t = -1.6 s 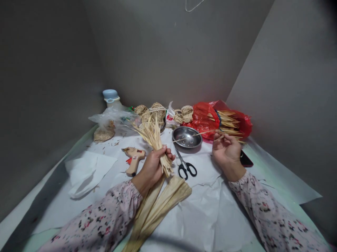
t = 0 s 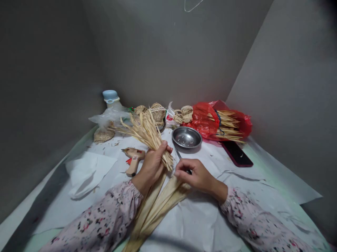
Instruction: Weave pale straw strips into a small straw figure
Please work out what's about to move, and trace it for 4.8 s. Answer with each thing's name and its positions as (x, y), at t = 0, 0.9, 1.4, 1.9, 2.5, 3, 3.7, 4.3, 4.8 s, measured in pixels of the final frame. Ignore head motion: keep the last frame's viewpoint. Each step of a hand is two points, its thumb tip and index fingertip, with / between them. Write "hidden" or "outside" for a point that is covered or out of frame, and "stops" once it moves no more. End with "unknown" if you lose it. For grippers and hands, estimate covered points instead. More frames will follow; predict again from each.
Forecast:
bundle of pale straw strips: (153, 140) (154, 138) (152, 138) (158, 139) (165, 142) (167, 143) (170, 143) stops
wide tapered straw husk: (162, 199) (162, 199) (160, 201) (177, 152) (183, 139) (183, 144) (185, 148) stops
right hand: (175, 173)/(177, 176) (175, 180)/(173, 181) (178, 188)/(176, 189) (197, 152)/(197, 152) (183, 157)/(183, 143) (182, 160)/(179, 152) stops

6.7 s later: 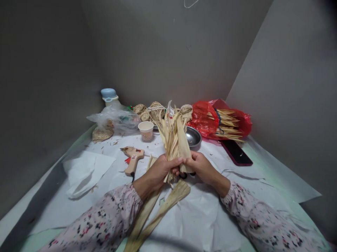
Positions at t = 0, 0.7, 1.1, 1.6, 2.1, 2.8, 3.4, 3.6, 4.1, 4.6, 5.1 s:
bundle of pale straw strips: (171, 145) (168, 144) (167, 143) (166, 142) (160, 140) (160, 139) (169, 144) (169, 144) (170, 145) (170, 145) (166, 143)
wide tapered straw husk: (183, 146) (184, 146) (187, 142) (209, 135) (218, 132) (216, 130) (183, 147) (183, 147) (182, 149) (183, 150) (203, 137)
left hand: (184, 159)/(180, 166) (181, 155)/(180, 162) (179, 154)/(181, 158) (179, 155)/(180, 157) (173, 151)/(174, 151) (175, 149)/(173, 151) (184, 158)/(181, 158) (184, 158)/(180, 161) (184, 159)/(179, 164) (183, 156)/(179, 163) (178, 153)/(175, 159)
right hand: (181, 160)/(178, 161) (185, 155)/(180, 154) (196, 146)/(195, 151) (220, 135)/(220, 137) (229, 136)/(227, 137) (215, 136)/(214, 136) (180, 156)/(178, 155) (181, 157)/(178, 157) (181, 160)/(178, 159) (183, 155)/(181, 156) (210, 137)/(210, 138)

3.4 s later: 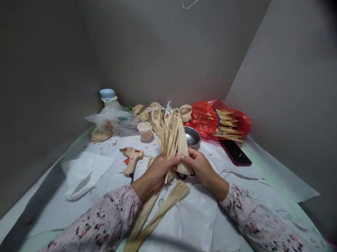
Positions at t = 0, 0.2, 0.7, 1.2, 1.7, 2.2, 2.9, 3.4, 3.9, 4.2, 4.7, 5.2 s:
bundle of pale straw strips: (168, 144) (168, 144) (169, 145) (169, 146) (166, 144) (157, 140) (170, 145) (169, 146) (170, 146) (168, 145) (161, 141) (158, 140)
wide tapered straw husk: (182, 147) (182, 147) (182, 150) (183, 151) (203, 137) (232, 134) (182, 150) (182, 150) (182, 152) (182, 151) (205, 136) (215, 133)
left hand: (183, 158)/(180, 159) (183, 158)/(179, 161) (183, 159)/(178, 165) (182, 157)/(179, 164) (177, 154)/(175, 160) (172, 148)/(171, 153) (184, 160)/(183, 156) (184, 159)/(182, 158) (183, 159)/(178, 164) (183, 158)/(181, 158) (175, 152)/(176, 154) (172, 149)/(172, 149)
right hand: (180, 157)/(178, 156) (180, 158)/(177, 157) (180, 160)/(178, 160) (182, 156)/(180, 157) (209, 138)/(210, 139) (222, 134)/(224, 137) (182, 154)/(180, 156) (181, 159)/(178, 159) (181, 160)/(179, 160) (182, 157)/(180, 156) (212, 137)/(213, 139) (219, 137)/(220, 137)

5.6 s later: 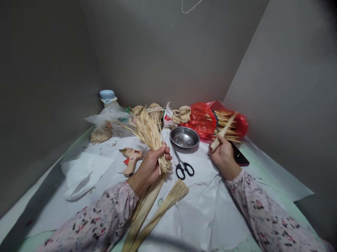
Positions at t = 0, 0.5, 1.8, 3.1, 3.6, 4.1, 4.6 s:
bundle of pale straw strips: (153, 139) (166, 146) (166, 146) (151, 139) (167, 144) (167, 146) (168, 147)
wide tapered straw husk: (223, 132) (182, 151) (180, 148) (232, 133) (183, 149) (179, 150) (180, 152)
left hand: (168, 147)/(166, 148) (181, 159)/(181, 155) (179, 157)/(176, 163) (165, 144)/(166, 147) (180, 156)/(179, 157) (180, 160)/(178, 162) (183, 159)/(179, 163)
right hand: (217, 136)/(217, 138) (177, 156)/(174, 154) (180, 157)/(180, 158) (222, 137)/(224, 139) (181, 153)/(179, 151) (180, 156)/(177, 156) (179, 160)/(178, 160)

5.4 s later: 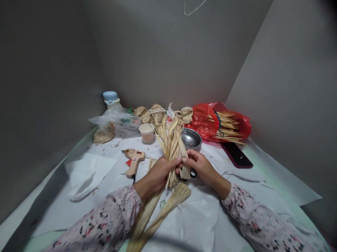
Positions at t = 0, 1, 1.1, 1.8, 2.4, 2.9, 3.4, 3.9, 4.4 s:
bundle of pale straw strips: (171, 148) (154, 138) (159, 140) (170, 148) (170, 148) (166, 147) (166, 147) (159, 143) (155, 141)
wide tapered straw husk: (184, 154) (228, 133) (216, 134) (183, 151) (182, 153) (183, 145) (185, 145) (214, 140) (234, 134)
left hand: (184, 160)/(182, 165) (168, 144)/(167, 148) (172, 147)/(170, 152) (184, 162)/(182, 162) (183, 161)/(179, 166) (179, 156)/(179, 160) (178, 154)/(176, 162) (173, 150)/(171, 153) (170, 146)/(169, 148)
right hand: (183, 159)/(182, 159) (220, 137)/(223, 138) (211, 138)/(214, 138) (183, 157)/(180, 157) (181, 160)/(180, 162) (184, 157)/(185, 159) (190, 151)/(191, 153) (224, 139)/(227, 142) (224, 139)/(227, 143)

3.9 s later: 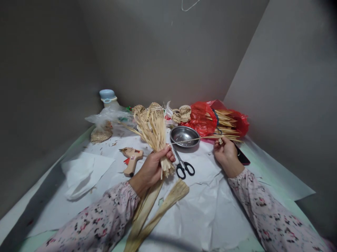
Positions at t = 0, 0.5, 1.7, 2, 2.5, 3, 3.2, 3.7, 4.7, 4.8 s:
bundle of pale straw strips: (157, 140) (153, 138) (167, 145) (167, 147) (170, 148) (168, 146) (166, 145) (158, 141) (176, 143) (179, 144)
wide tapered straw husk: (212, 137) (232, 132) (178, 152) (178, 152) (179, 154) (179, 155) (191, 145) (223, 135) hidden hidden
left hand: (171, 147)/(169, 151) (167, 143)/(166, 146) (181, 158)/(180, 160) (180, 158)/(178, 164) (181, 160)/(176, 166) (182, 159)/(180, 163) (179, 156)/(177, 160) (171, 150)/(172, 151) (185, 170)/(184, 160) (183, 170)/(185, 161)
right hand: (221, 136)/(224, 140) (221, 136)/(224, 140) (181, 154)/(179, 152) (179, 160)/(180, 162) (180, 161)/(180, 163) (179, 156)/(182, 159) (196, 144)/(196, 148) (225, 133)/(223, 132) (169, 173)/(172, 152) (168, 173)/(172, 158)

